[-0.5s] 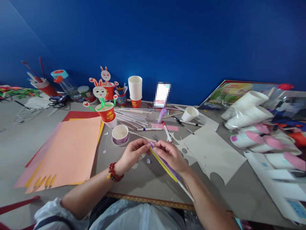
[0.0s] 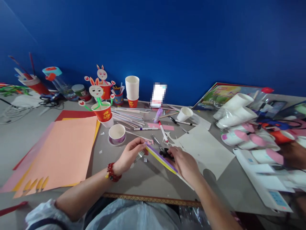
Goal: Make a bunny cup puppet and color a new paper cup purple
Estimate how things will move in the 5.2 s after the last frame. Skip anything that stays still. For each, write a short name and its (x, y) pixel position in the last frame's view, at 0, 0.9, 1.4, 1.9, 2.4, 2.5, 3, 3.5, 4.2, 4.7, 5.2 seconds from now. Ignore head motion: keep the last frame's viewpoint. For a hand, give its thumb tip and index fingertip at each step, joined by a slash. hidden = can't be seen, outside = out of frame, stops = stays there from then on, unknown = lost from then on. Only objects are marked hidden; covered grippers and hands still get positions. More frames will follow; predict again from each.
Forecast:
white stick with purple and yellow paper strips: (166, 164) (161, 156) (158, 155) (160, 161) (163, 172) (163, 171) (163, 172) (163, 171) (161, 172) (159, 173) (163, 167)
black-handled scissors: (163, 150) (168, 175) (162, 172) (165, 172) (163, 168) (163, 167) (161, 165) (161, 163) (165, 157) (163, 153) hidden
left hand: (147, 143)/(147, 147) (143, 139)/(143, 142) (142, 139)/(143, 141) (145, 140)/(144, 142) (147, 142)/(145, 145) (147, 142)/(145, 145) (149, 145)/(147, 148) (147, 144)/(146, 146) (144, 140)/(143, 142) (145, 143)/(146, 145) (143, 143)/(146, 141)
right hand: (168, 158)/(169, 155) (163, 186)/(174, 182) (158, 178)/(166, 177) (161, 174)/(168, 175) (162, 176)/(171, 172) (162, 176)/(171, 171) (161, 175)/(170, 167) (158, 170)/(169, 167) (168, 162)/(171, 160) (167, 153)/(169, 156) (150, 150)/(155, 153)

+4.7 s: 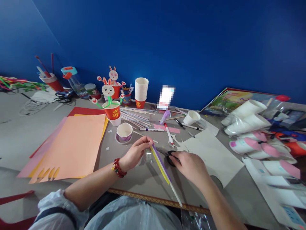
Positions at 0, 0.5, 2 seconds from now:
white stick with purple and yellow paper strips: (165, 173) (170, 168) (166, 166)
small clear tape roll: (149, 157) (150, 156) (157, 150)
right hand: (173, 155)/(174, 159) (157, 150)/(161, 154) (159, 155)/(165, 157)

